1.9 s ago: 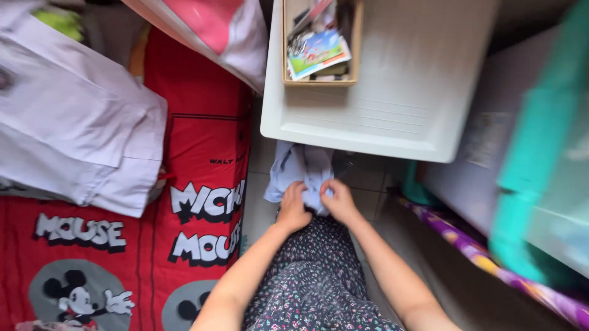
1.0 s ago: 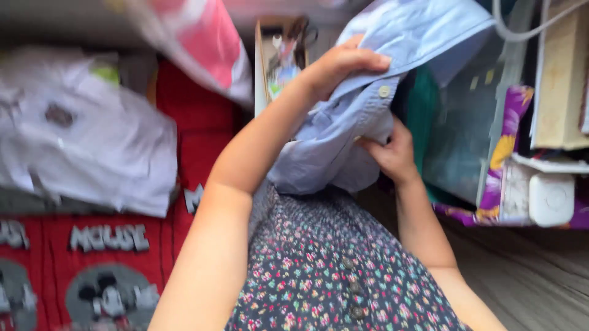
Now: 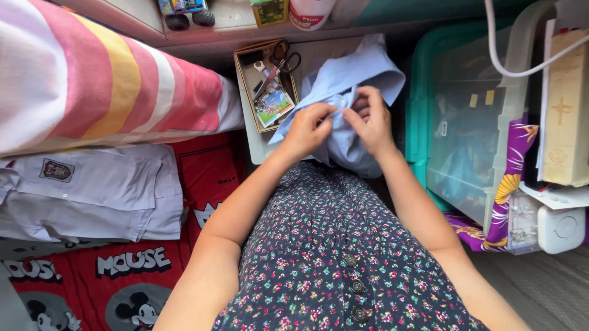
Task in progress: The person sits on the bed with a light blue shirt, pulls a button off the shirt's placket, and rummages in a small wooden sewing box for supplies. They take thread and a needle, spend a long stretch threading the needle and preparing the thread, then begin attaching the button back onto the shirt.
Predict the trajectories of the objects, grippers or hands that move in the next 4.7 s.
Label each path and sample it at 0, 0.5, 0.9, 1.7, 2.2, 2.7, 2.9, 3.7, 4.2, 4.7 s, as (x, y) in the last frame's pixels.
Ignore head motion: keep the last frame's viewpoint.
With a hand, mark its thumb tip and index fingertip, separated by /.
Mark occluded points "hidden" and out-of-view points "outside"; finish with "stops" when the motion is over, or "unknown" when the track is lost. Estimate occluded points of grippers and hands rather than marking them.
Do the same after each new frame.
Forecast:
light blue shirt: (350, 97) (346, 94) (341, 85) (332, 80) (346, 93) (345, 90) (342, 88) (342, 88) (341, 88) (344, 100)
left hand: (328, 122)/(335, 112) (331, 131)/(329, 125) (345, 97)/(338, 97) (348, 101)/(340, 98) (381, 110)/(380, 111) (361, 106)/(363, 108) (358, 105)/(362, 106) (353, 107)/(354, 106) (352, 105)/(349, 109) (332, 85)/(333, 85)
right hand: (345, 113)/(356, 99) (344, 105)/(346, 108) (349, 97)/(351, 100) (354, 105)/(360, 107) (393, 110)/(397, 108) (372, 107)/(375, 101) (368, 112)/(370, 104) (366, 106)/(374, 96) (355, 111)/(361, 107) (372, 95)/(376, 92)

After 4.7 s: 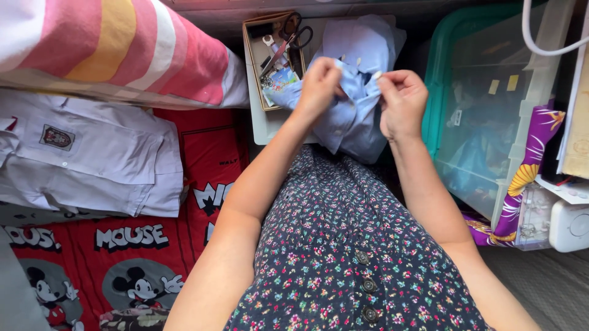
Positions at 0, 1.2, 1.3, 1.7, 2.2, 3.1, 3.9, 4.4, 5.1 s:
light blue shirt: (352, 85) (345, 78) (348, 78) (344, 74) (346, 70) stops
left hand: (339, 68)/(341, 68) (332, 84)/(329, 87) (338, 83)/(335, 81) (345, 84)/(343, 82) (339, 93)/(341, 92) (340, 91)/(340, 98) (343, 95)/(339, 96) (347, 92)/(340, 94) (347, 91)/(341, 93)
right hand: (381, 79)/(386, 76) (369, 79)/(370, 80) (368, 81)/(365, 79) (347, 93)/(353, 90) (351, 92)/(356, 90) (350, 95)/(356, 93) (353, 93)/(356, 91) (358, 87)/(356, 84) (351, 95)/(351, 83)

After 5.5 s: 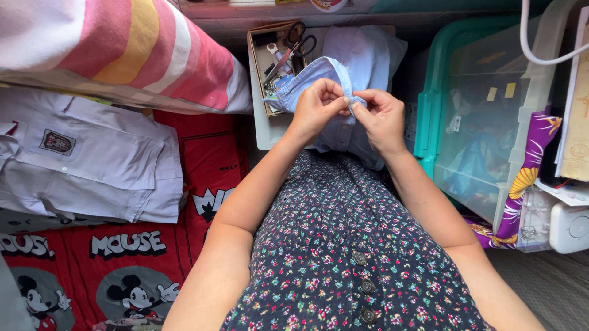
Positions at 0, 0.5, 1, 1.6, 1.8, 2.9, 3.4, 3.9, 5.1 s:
light blue shirt: (346, 77) (348, 76) (347, 76) (346, 74) (345, 73) (347, 76) (350, 90) (343, 78) (340, 79)
left hand: (347, 98)/(344, 95) (354, 98)/(351, 91) (346, 94)/(343, 91) (351, 103)/(350, 94) (348, 107)/(348, 94) (345, 100)/(342, 96) (322, 78)/(323, 77) (349, 108)/(335, 97) (345, 98)/(343, 100)
right hand: (355, 103)/(354, 93) (358, 102)/(358, 93) (352, 103)/(359, 100) (356, 101)/(361, 95) (351, 100)/(353, 95) (349, 104)/(354, 96) (371, 90)/(379, 85) (373, 97)/(386, 90) (355, 101)/(356, 96)

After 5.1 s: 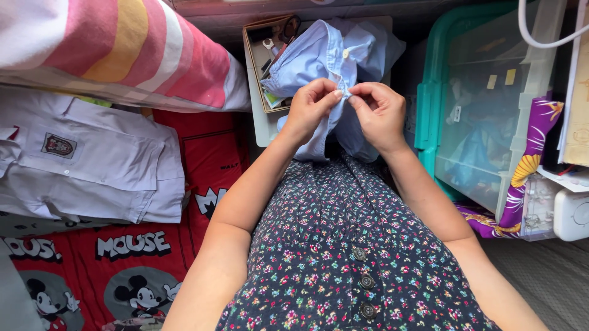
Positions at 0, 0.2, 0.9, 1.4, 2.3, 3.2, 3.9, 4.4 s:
light blue shirt: (335, 74) (335, 72) (334, 75) (337, 80) (430, 91) (375, 83) (362, 78) (356, 74)
colorful printed card packet: (271, 97) (271, 97) (271, 97) (271, 97) (271, 97) (271, 97) (278, 84) (254, 73)
left hand: (340, 93)/(338, 95) (337, 95)/(338, 96) (347, 92)/(347, 98) (329, 82)/(337, 86) (352, 170)/(349, 156) (290, 147)/(285, 141) (293, 111)/(284, 108) (264, 103)/(259, 88)
right hand: (350, 96)/(351, 91) (350, 99)/(350, 95) (354, 94)/(358, 88) (380, 79)/(387, 70) (489, 86)/(496, 92) (353, 93)/(357, 76) (319, 106)/(312, 87) (309, 100)/(302, 91)

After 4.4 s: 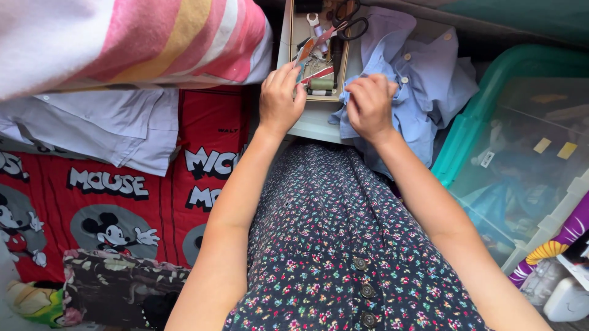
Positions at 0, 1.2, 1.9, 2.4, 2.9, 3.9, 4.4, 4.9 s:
colorful printed card packet: (305, 57) (295, 56) (288, 61) (292, 66) (294, 67) (304, 60) stops
left hand: (299, 86)/(297, 67) (285, 79)/(286, 66) (275, 77)/(275, 68) (280, 82)/(281, 74) (282, 82)/(283, 73) (303, 87)/(299, 64) (312, 104)/(318, 98) (328, 98)/(321, 95)
right hand: (351, 98)/(347, 88) (324, 54)/(325, 53) (334, 53)/(334, 51) (323, 53)/(325, 55) (321, 54)/(323, 49) (403, 111)/(406, 111) (366, 121)/(370, 120) (364, 126)/(367, 126)

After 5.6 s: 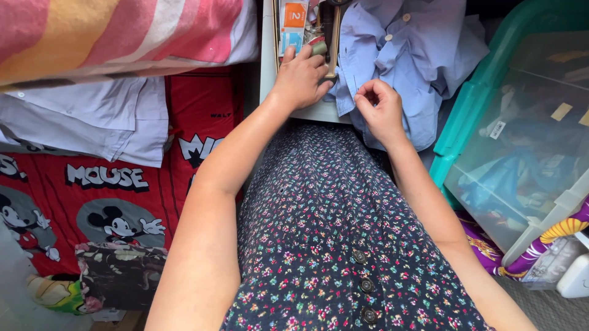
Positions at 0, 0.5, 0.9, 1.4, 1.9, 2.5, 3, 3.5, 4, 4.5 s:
sewing needle: (355, 85) (354, 85) (354, 86) (366, 84) (370, 81) hidden hidden hidden hidden hidden
left hand: (329, 87)/(322, 72) (332, 87)/(325, 71) (332, 80)/(330, 69) (330, 72)/(322, 68) (312, 73)/(318, 63) (309, 99)/(312, 96) (318, 96)/(324, 89) (299, 86)/(305, 87) (282, 80)/(288, 80) (273, 74)/(280, 74)
right hand: (357, 97)/(361, 97) (355, 96)/(359, 96) (355, 96)/(359, 97) (366, 91)/(369, 90) (369, 90)/(379, 68) (363, 100)/(369, 85) (348, 107)/(354, 89) (329, 93)/(332, 87) (324, 59)/(322, 55) (314, 60)/(306, 55)

